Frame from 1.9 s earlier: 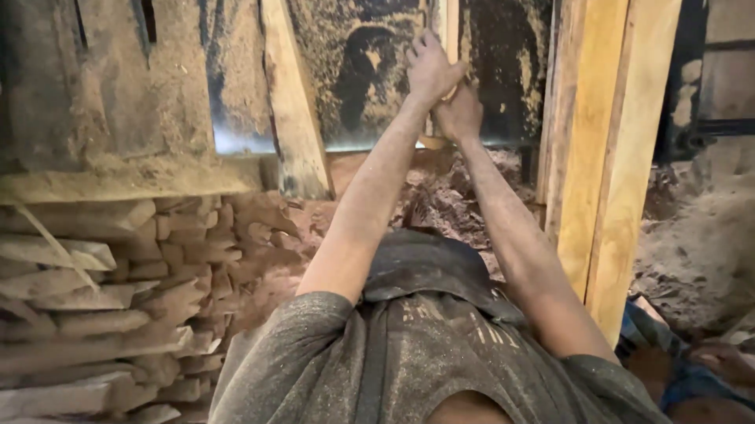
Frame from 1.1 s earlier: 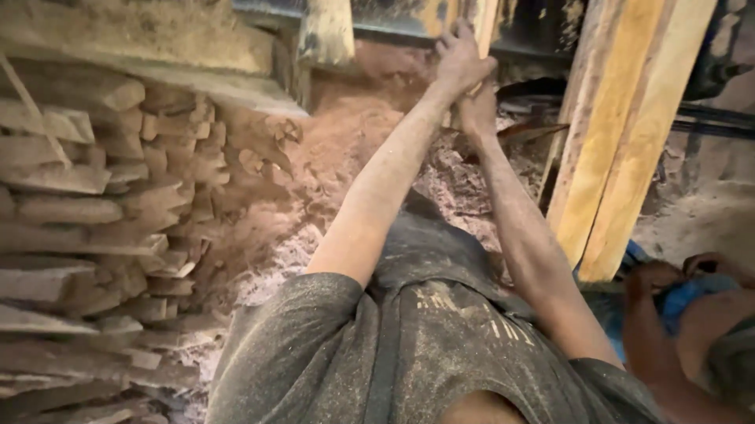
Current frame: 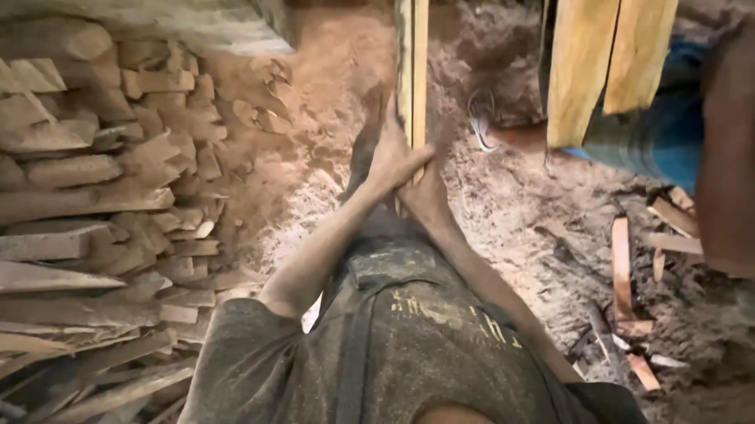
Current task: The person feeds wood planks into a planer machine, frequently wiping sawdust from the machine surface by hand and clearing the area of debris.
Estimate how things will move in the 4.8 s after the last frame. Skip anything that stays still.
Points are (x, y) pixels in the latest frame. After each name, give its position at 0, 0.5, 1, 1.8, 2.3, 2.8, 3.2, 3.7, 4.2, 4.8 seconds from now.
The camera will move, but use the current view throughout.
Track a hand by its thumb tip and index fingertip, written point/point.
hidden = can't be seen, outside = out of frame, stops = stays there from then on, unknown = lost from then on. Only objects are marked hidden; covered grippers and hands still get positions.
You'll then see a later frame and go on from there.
pale flat wooden plank: (406, 77) (357, 98) outside outside outside outside outside hidden hidden hidden
long yellow wooden plank: (421, 82) (488, 111) (466, 142) (623, 88) outside outside outside outside outside hidden
yellow plank with dark brown stain: hidden hidden hidden hidden outside outside outside outside (550, 5) (491, 21)
left hand: (434, 149)/(388, 96) (339, 134)/(369, 139) (404, 68)/(375, 37) outside outside outside outside outside (526, 51)/(489, 23) (403, 55)/(359, 17)
right hand: (390, 177)/(421, 149) (475, 233)/(519, 207) (550, 162)/(509, 148) (571, 199)/(633, 181) (524, 14)/outside outside outside (529, 49)/(537, 24) (512, 140)/(522, 118) (473, 197)/(508, 179)

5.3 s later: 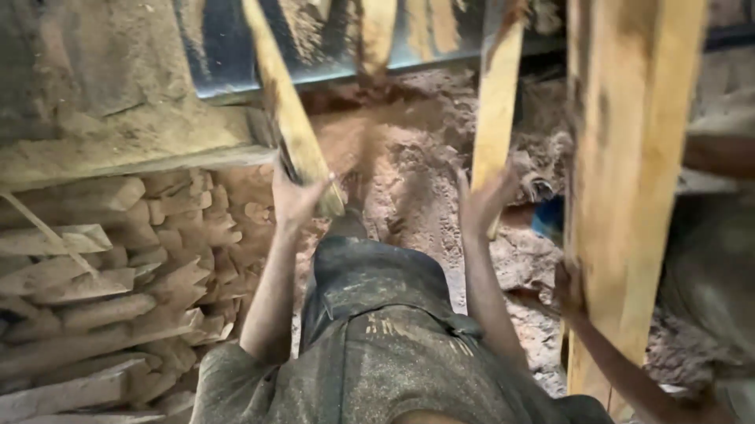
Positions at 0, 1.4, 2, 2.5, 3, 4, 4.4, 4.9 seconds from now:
tapered slab with bark: (289, 112) (446, 183) (446, 171) (601, 274) hidden hidden hidden hidden
yellow plank with dark brown stain: (498, 100) (525, 201) (525, 201) (525, 201) (525, 201) (560, 158) (571, 122) (603, 122)
left hand: (332, 174)/(290, 140) (291, 72)/(229, 19) (408, 236)/(404, 221) (487, 344)/(502, 302) (656, 376)/(703, 358) (350, 134)/(345, 123) (346, 108)/(344, 103) (351, 85)/(343, 86)
right hand: (458, 172)/(506, 159) (427, 228)/(421, 207) (439, 265)/(453, 227) (508, 375)/(527, 337) (587, 312)/(630, 303) (515, 249)/(548, 224) (534, 213)/(572, 192) (452, 101)/(466, 74)

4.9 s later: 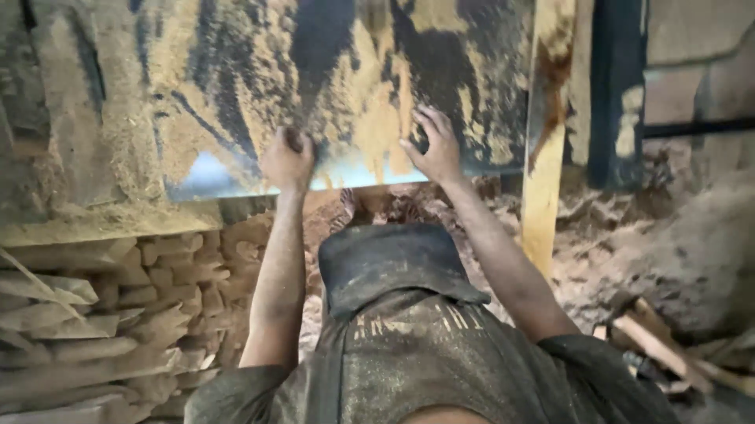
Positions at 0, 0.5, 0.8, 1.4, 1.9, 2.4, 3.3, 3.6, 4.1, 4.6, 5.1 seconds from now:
wide pale slab with dark bark edge: hidden (378, 49) (393, 53) (402, 49) (383, 57) (381, 54) (396, 119) (393, 145) (396, 150) (407, 146) (449, 171)
rough brown slab: hidden (413, 39) (427, 44) (409, 50) (381, 57) (375, 60) (401, 121) (400, 150) (526, 149) (482, 132) (589, 43)
left hand: (301, 129)/(294, 130) (315, 112)/(308, 118) (352, 66)/(344, 66) (420, 67)/(387, 18) (399, 84)/(369, 41) (392, 97)/(364, 60) (420, 138)/(392, 110) (422, 181)/(393, 151) (403, 181)/(401, 173) (416, 190)/(414, 188) (457, 247)/(448, 227)
right hand: (405, 142)/(417, 114) (362, 28)/outside (386, 67)/(399, 36) (387, 100)/(410, 65) (365, 120)/(391, 94) (371, 134)/(396, 101) (393, 170)/(412, 142) (394, 219)/(416, 189) (549, 228)/(579, 197) (484, 220)/(524, 198) (462, 285)/(510, 246)

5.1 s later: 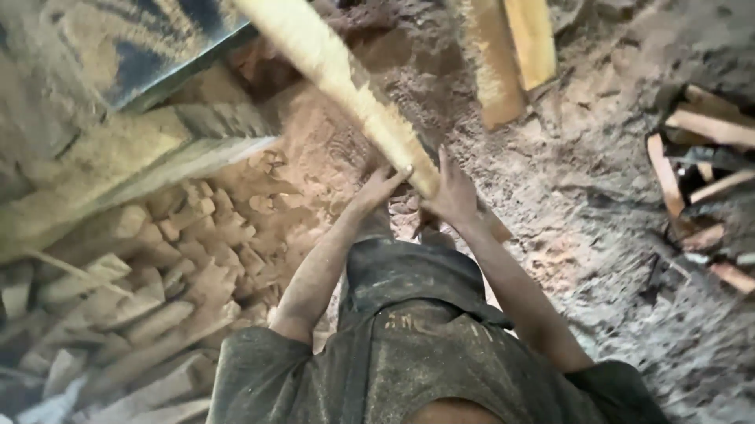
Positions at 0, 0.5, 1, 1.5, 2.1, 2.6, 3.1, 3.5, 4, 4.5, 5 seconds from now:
wide pale slab with dark bark edge: (360, 100) (340, 118) hidden hidden hidden hidden hidden hidden hidden hidden hidden
narrow grey bark strip: hidden hidden hidden hidden outside outside (248, 48) outside outside hidden hidden
reddish brown wooden plank: hidden hidden hidden hidden hidden outside (301, 6) outside outside stops
left hand: (403, 169)/(391, 153) (422, 173)/(417, 171) (428, 172)/(423, 140) (263, 45)/(252, 32) outside/(205, 4) (234, 7)/(209, 8) (304, 109)/(285, 100) (317, 136)/(292, 118) (432, 62)/outside outside outside
right hand: (417, 202)/(445, 146) (476, 226)/(496, 200) (675, 80)/(683, 79) outside outside outside (346, 61)/(365, 35) (415, 6)/outside (443, 15)/outside outside outside

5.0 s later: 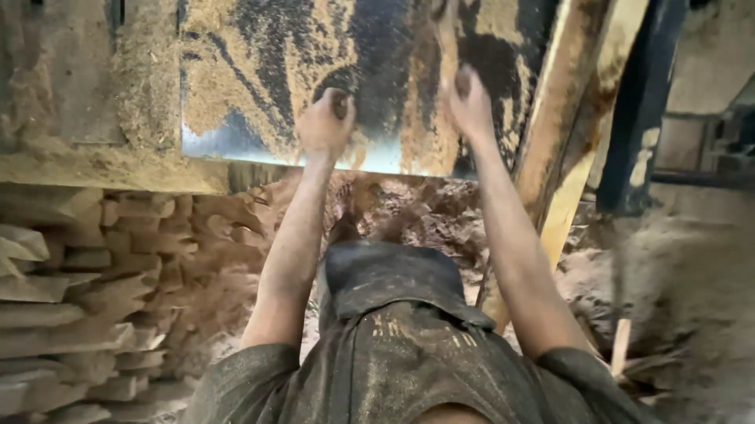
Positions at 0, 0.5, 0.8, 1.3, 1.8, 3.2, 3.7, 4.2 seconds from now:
thin orange offcut with bark: hidden (438, 46) (432, 71) (375, 149) (289, 138) hidden hidden hidden
orange wooden plank: hidden (463, 53) (457, 71) (399, 135) (423, 171) (578, 29) stops
left hand: (350, 99)/(343, 95) (360, 98)/(354, 103) (360, 94)/(354, 100) (401, 137)/(362, 110) (284, 208)/(278, 199) (452, 148)/(448, 125) (324, 65)/(310, 54) (336, 45)/(328, 56)
right hand: (446, 79)/(465, 66) (435, 13)/(455, 12) (428, 49)/(448, 52) (374, 199)/(391, 177) (418, 246)/(448, 219) (650, 375)/(649, 373) (431, 106)/(444, 85) outside

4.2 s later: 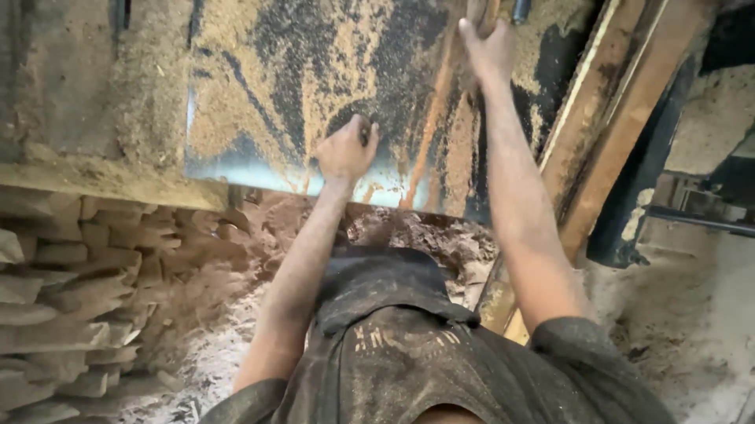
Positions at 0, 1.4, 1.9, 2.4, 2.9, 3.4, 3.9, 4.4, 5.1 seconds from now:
thin pointed wooden strip: (474, 18) (415, 105) (408, 133) (353, 230) (315, 199) (345, 64) (365, 34) stops
pale peach wooden plank: (493, 14) (439, 97) (432, 122) (371, 223) (433, 215) (550, 228) (586, 187) (632, 122) (632, 122)
left hand: (377, 125)/(366, 130) (450, 124)/(408, 98) (440, 140)/(406, 116) (381, 262)/(351, 226) (320, 248)/(313, 236) (337, 96)/(307, 71) (389, 127)/(386, 104) (396, 109)/(394, 88) (401, 103)/(396, 81)
right hand: (468, 26)/(492, 23) (417, 137)/(431, 137) (403, 155)/(421, 154) (361, 274)/(373, 255) (415, 270)/(443, 244) (501, 269)/(534, 250) (543, 222)/(584, 219) (473, 140)/(495, 119) (476, 4)/(485, 11)

